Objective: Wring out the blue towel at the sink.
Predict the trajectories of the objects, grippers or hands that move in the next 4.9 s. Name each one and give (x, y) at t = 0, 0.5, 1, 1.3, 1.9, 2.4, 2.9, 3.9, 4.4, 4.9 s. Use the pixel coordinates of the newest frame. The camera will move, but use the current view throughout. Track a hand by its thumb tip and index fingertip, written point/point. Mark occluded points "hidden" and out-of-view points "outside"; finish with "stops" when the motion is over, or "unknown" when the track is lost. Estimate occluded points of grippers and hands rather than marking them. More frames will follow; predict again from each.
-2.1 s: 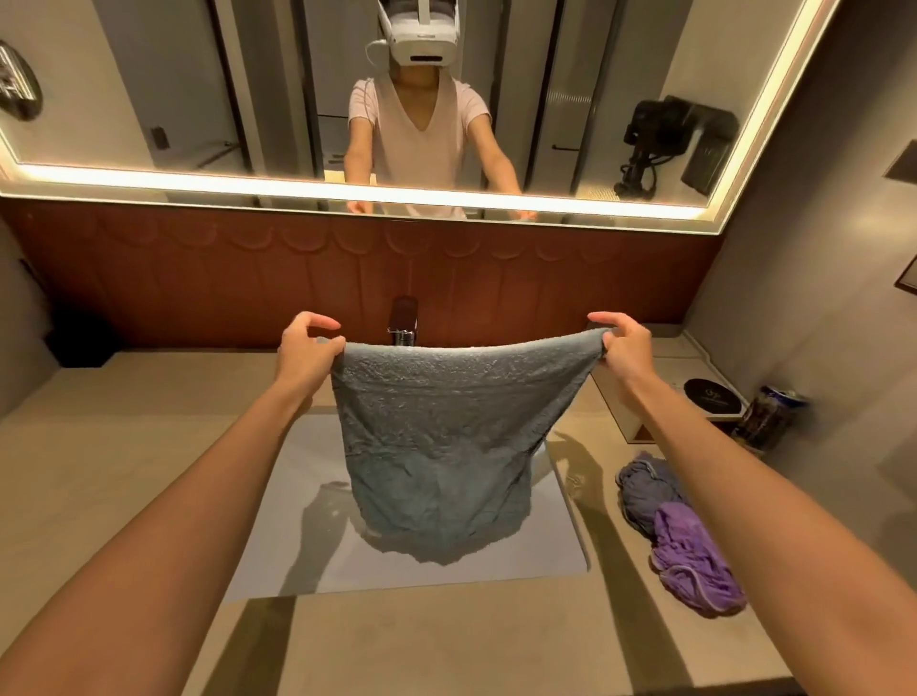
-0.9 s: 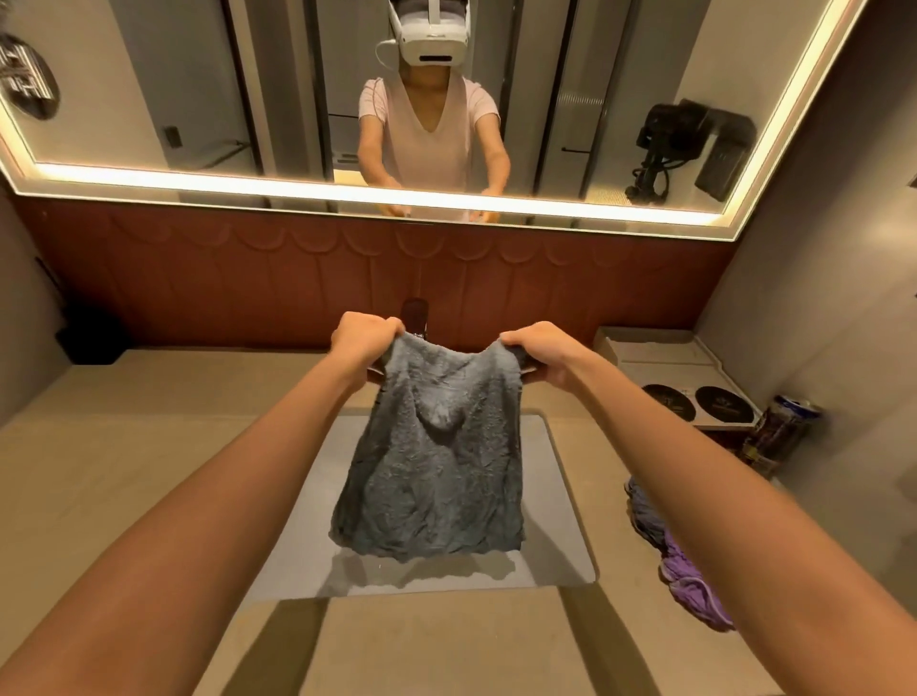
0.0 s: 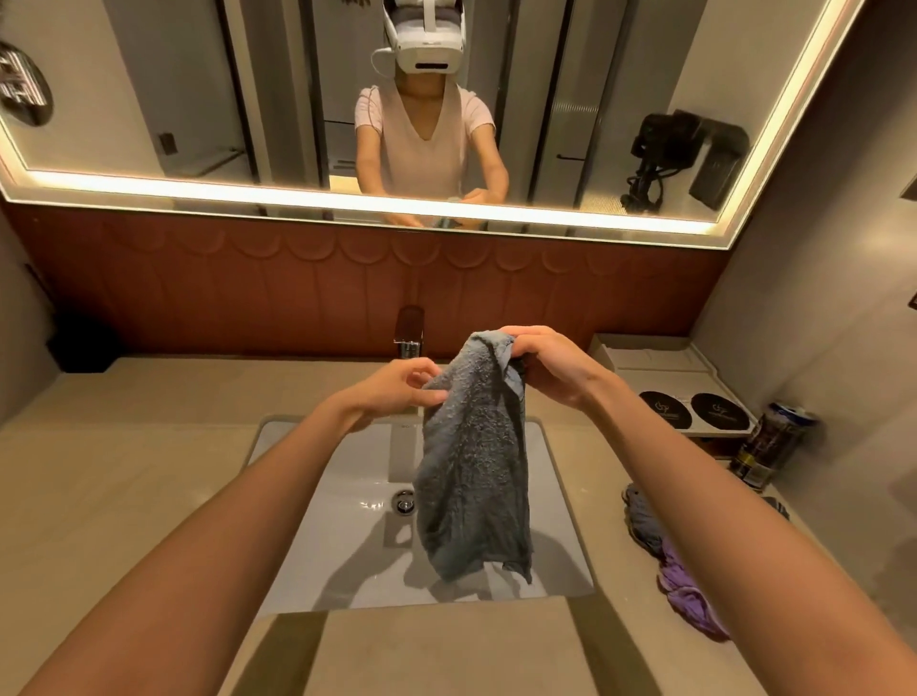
blue striped towel: (476, 459) (456, 429) (443, 421) (446, 378) (453, 396) (473, 412) (457, 419) (477, 420) (482, 424) (490, 443)
left hand: (450, 401)/(452, 398) (438, 343)/(421, 320) (449, 448)/(410, 360) (481, 435)/(411, 359) (436, 376)/(434, 342) (463, 370)/(477, 348) (445, 370)/(458, 349) (441, 439)/(435, 378) (432, 402)/(474, 369) (441, 455)/(458, 400)
right hand: (508, 361)/(473, 351) (505, 386)/(482, 378) (470, 327)/(446, 312) (469, 309)/(450, 287) (536, 442)/(521, 428) (499, 390)/(462, 408) (470, 415)/(419, 440) (517, 435)/(501, 433) (486, 427)/(489, 442) (508, 429)/(490, 439)

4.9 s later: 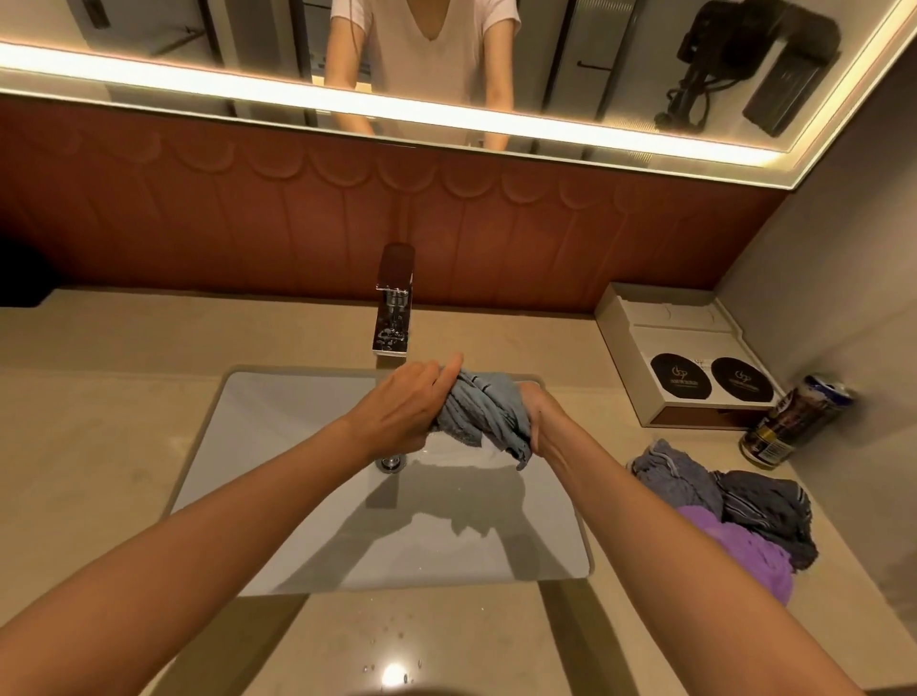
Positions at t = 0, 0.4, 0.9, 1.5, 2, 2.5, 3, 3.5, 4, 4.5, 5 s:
blue striped towel: (484, 410) (471, 409) (470, 416) (495, 402) (500, 409) (497, 432) (501, 408) (499, 394) (471, 401) (468, 384) (491, 393)
left hand: (427, 423)/(449, 361) (446, 453)/(447, 438) (461, 442)/(460, 419) (449, 389)/(479, 375) (492, 353)/(502, 357) (492, 397)/(504, 389) (483, 350)/(489, 327) (459, 392)/(463, 369) (450, 459)/(450, 433) (443, 428)/(453, 402) (424, 372)/(472, 339)
right hand: (505, 394)/(484, 404) (491, 370)/(493, 381) (486, 391)/(482, 393) (491, 400)/(487, 411) (489, 383)/(483, 402) (481, 395)/(456, 421) (504, 391)/(478, 397) (537, 387)/(523, 386) (478, 357)/(478, 380) (482, 362)/(493, 362) (504, 404)/(484, 404)

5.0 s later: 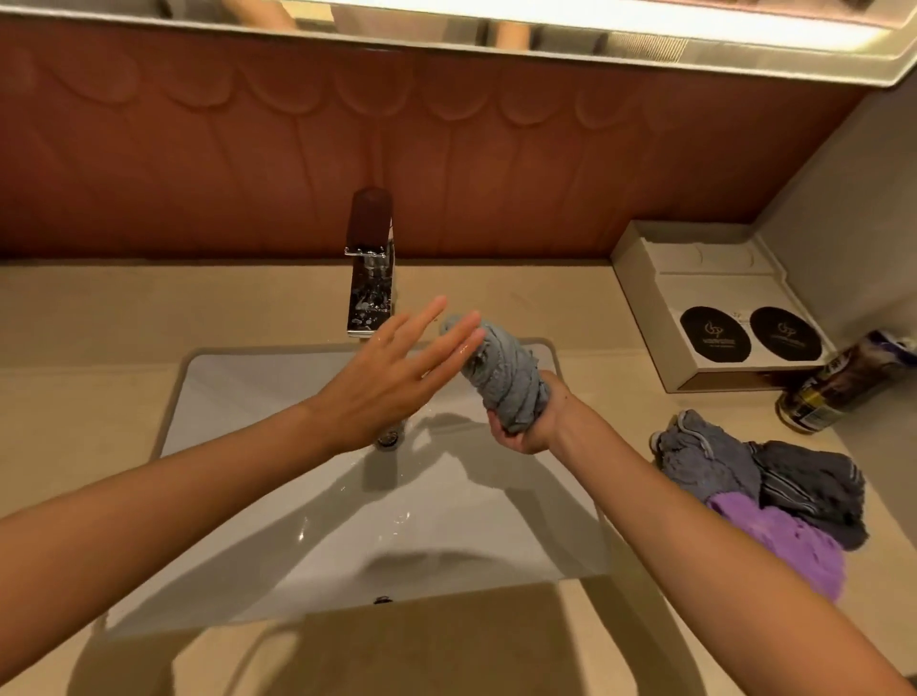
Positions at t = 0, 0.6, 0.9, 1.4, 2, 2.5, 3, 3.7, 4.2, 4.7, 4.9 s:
blue striped towel: (500, 373) (512, 394) (509, 395) (489, 391) (466, 403) (465, 392) (487, 369) (457, 394) (467, 388) (500, 395) (500, 386)
left hand: (415, 361)/(474, 320) (469, 328)/(470, 332) (419, 372)/(455, 347) (459, 411)/(453, 377) (433, 429)/(428, 390) (438, 427)/(439, 388) (473, 428)/(468, 401) (420, 417)/(421, 373) (442, 333)/(456, 334) (470, 353)/(469, 343) (417, 376)/(451, 340)
right hand: (515, 383)/(491, 389) (517, 384)/(484, 397) (540, 387)/(496, 393) (537, 356)/(524, 375) (498, 351)/(512, 389) (502, 333)/(511, 368) (490, 318)/(483, 329) (472, 348)/(458, 372) (504, 331)/(438, 398) (479, 360)/(473, 371) (501, 351)/(468, 359)

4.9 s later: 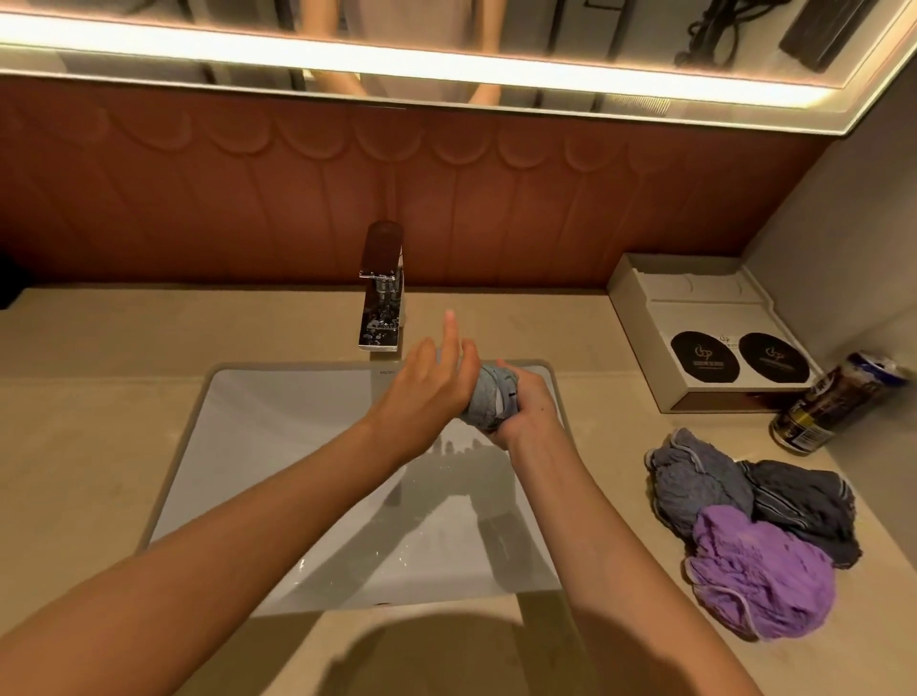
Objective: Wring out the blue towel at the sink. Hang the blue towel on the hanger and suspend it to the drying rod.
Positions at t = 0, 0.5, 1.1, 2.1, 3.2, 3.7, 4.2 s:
blue striped towel: (490, 396) (473, 396) (484, 402) (452, 395) hidden hidden hidden
left hand: (414, 384)/(446, 353) (450, 416)/(442, 377) (478, 455)/(473, 434) (438, 445)/(440, 418) unknown
right hand: (492, 365)/(462, 372) (461, 333)/(486, 363) (469, 346)/(481, 360) (446, 355)/(450, 357) unknown

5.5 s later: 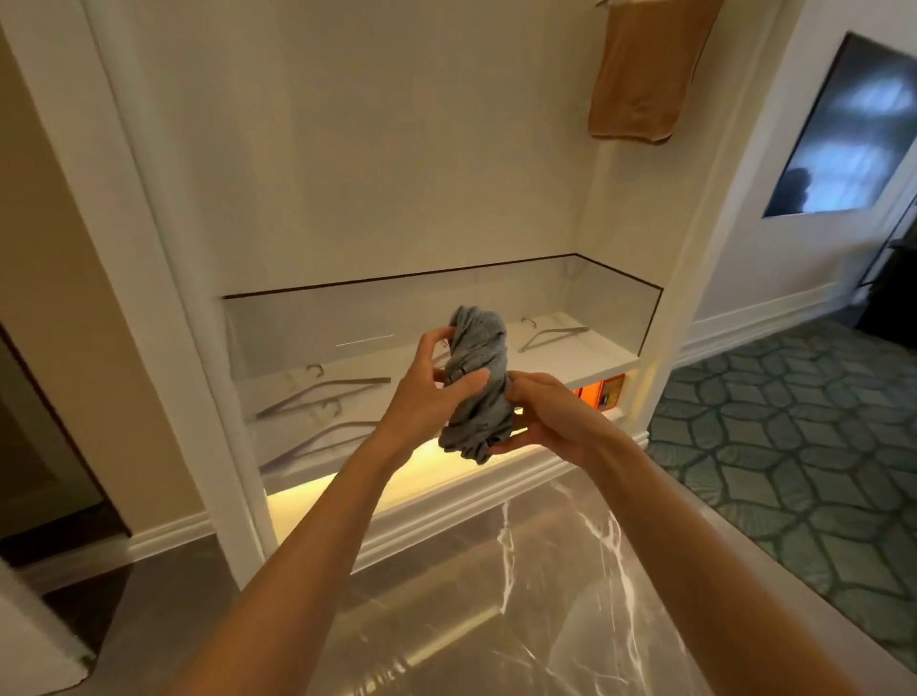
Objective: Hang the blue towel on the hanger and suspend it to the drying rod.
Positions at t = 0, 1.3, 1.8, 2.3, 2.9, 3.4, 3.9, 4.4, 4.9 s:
blue striped towel: (477, 385) (494, 229) (485, 248) (485, 238) (460, 250) (475, 238) (474, 262) (479, 265) (470, 268)
left hand: (487, 361)/(462, 320) (483, 215)/(481, 220) (488, 229)/(484, 228) (479, 221)/(472, 217) (431, 221)/(432, 229) (465, 241)/(461, 245) (467, 204)/(470, 204) (471, 253)/(458, 251) (462, 236)/(462, 238)
right hand: (500, 392)/(475, 398) (510, 229)/(507, 234) (496, 227)/(497, 221) (483, 211)/(480, 209) (489, 210)/(483, 213) (480, 193)/(475, 191) (476, 229)/(476, 213) (473, 219)/(464, 222) (471, 253)/(466, 244)

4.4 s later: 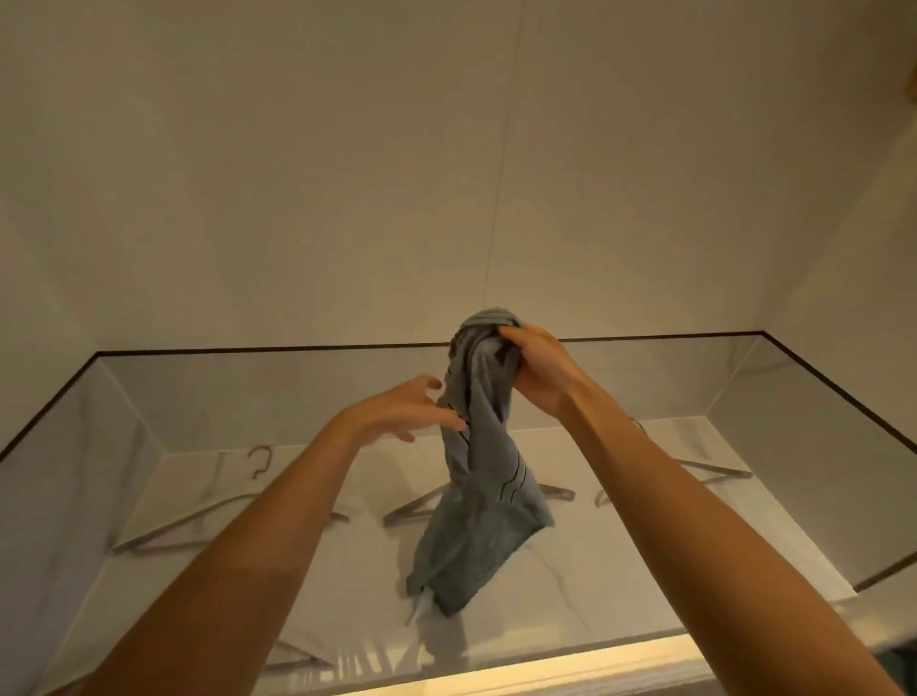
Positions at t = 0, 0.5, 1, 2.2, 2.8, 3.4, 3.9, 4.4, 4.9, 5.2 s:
blue striped towel: (480, 459) (466, 447) (441, 445) (452, 521) (458, 461) (559, 403) (661, 467) (679, 396) (638, 438) (646, 434)
white hanger with metal hook: (427, 501) (427, 501) (427, 501) (482, 485) (480, 378) (733, 291) outside outside outside outside
left hand: (467, 425)/(450, 393) (469, 357)/(469, 359) (442, 430)/(439, 403) (466, 476)/(464, 486) (465, 394)/(468, 393) (614, 339)/(611, 340) (617, 317)/(615, 312) (661, 232)/(695, 247) (646, 234)/(613, 228) (596, 262)/(562, 257)
right hand: (496, 330)/(475, 327) (482, 403)/(492, 356) (466, 383)/(446, 387) (484, 487)/(488, 487) (496, 409)/(496, 398) (659, 335)/(654, 313) (770, 360)/(778, 355) (806, 332)/(798, 306) (860, 307)/(838, 243) (865, 329)/(834, 282)

